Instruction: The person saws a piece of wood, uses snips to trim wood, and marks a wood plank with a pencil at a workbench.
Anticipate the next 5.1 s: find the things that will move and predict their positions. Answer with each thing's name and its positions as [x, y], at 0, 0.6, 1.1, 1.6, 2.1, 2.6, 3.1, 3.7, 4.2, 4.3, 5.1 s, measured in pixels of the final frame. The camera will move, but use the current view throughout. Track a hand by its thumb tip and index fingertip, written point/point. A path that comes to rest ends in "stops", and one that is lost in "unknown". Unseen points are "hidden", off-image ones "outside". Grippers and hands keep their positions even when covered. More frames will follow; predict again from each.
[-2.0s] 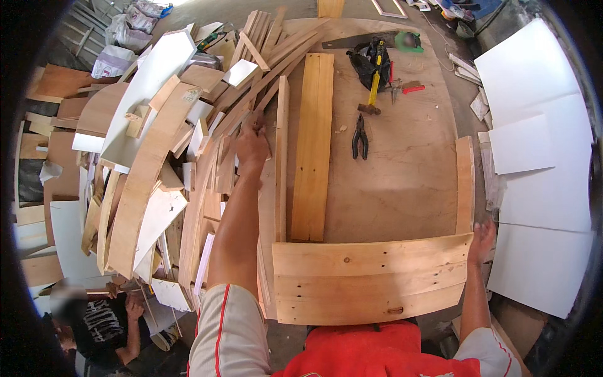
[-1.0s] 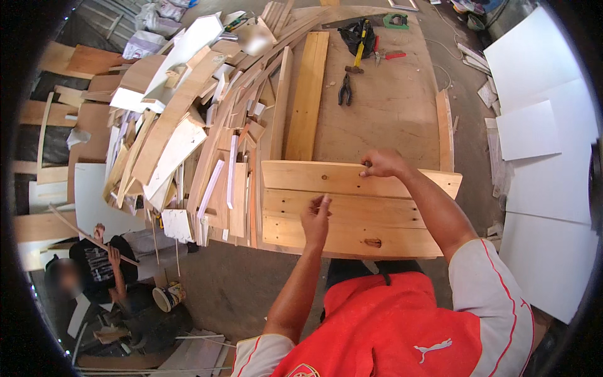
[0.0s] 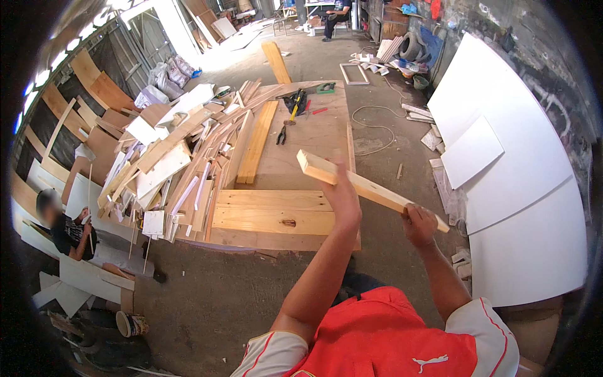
short pine plank: [369, 190] [450, 181] [479, 174] [455, 159] [424, 140] [404, 132] [411, 124] [416, 121] [413, 120] [420, 125] [416, 119]
small purplish sanding stick: hidden [469, 212] [473, 124] [436, 115] [401, 105] [391, 96] [401, 87] [404, 83] [401, 78] [397, 92] [393, 86]
left hand: [341, 161]/[327, 157] [435, 166]/[427, 148] [459, 161]/[458, 143] [435, 139]/[431, 127] [406, 126]/[402, 116] [392, 129]/[390, 121] [399, 121]/[392, 111] [398, 116]/[391, 106] [398, 115]/[387, 104] stops
right hand: [402, 213]/[407, 208] [468, 209]/[467, 200] [473, 139]/[472, 125] [446, 116]/[442, 106] [411, 105]/[404, 96] [398, 103]/[390, 97] [408, 97]/[400, 92] [408, 91]/[402, 83] [406, 91]/[402, 79] [405, 92]/[399, 82] [400, 91]/[395, 82]

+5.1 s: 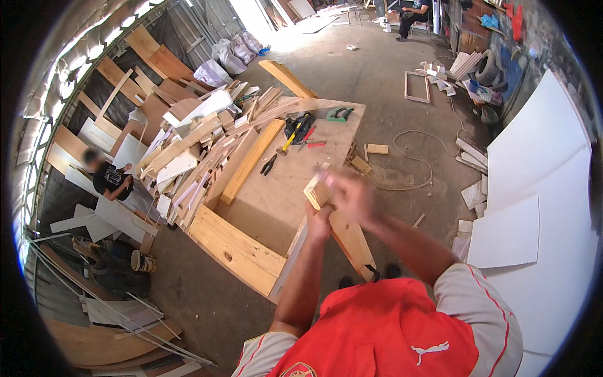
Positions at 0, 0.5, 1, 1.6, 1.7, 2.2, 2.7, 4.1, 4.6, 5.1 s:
short pine plank: [345, 229] [347, 237] [337, 217] [323, 204] [312, 202] [326, 203] [335, 214] [407, 171] [440, 173] [392, 193]
small purplish sanding stick: [321, 173] [307, 194] [332, 179] [359, 173] [382, 177] [304, 145] [299, 150] [512, 143] [472, 111] [429, 129]
left hand: [331, 204]/[330, 187] [331, 210]/[328, 192] [337, 221]/[338, 201] [306, 211]/[299, 176] [282, 209]/[277, 172] [301, 209]/[300, 180] [302, 218]/[306, 190] [301, 208]/[311, 194] [399, 206]/[387, 180] [385, 179]/[389, 165]
right hand: [335, 182]/[326, 167] [325, 187]/[317, 178] [341, 174]/[333, 173] [362, 177]/[360, 170] [378, 181]/[378, 176] [316, 165]/[296, 152] [311, 165]/[293, 156] [503, 140]/[499, 135] [462, 118]/[455, 113] [429, 140]/[426, 124]

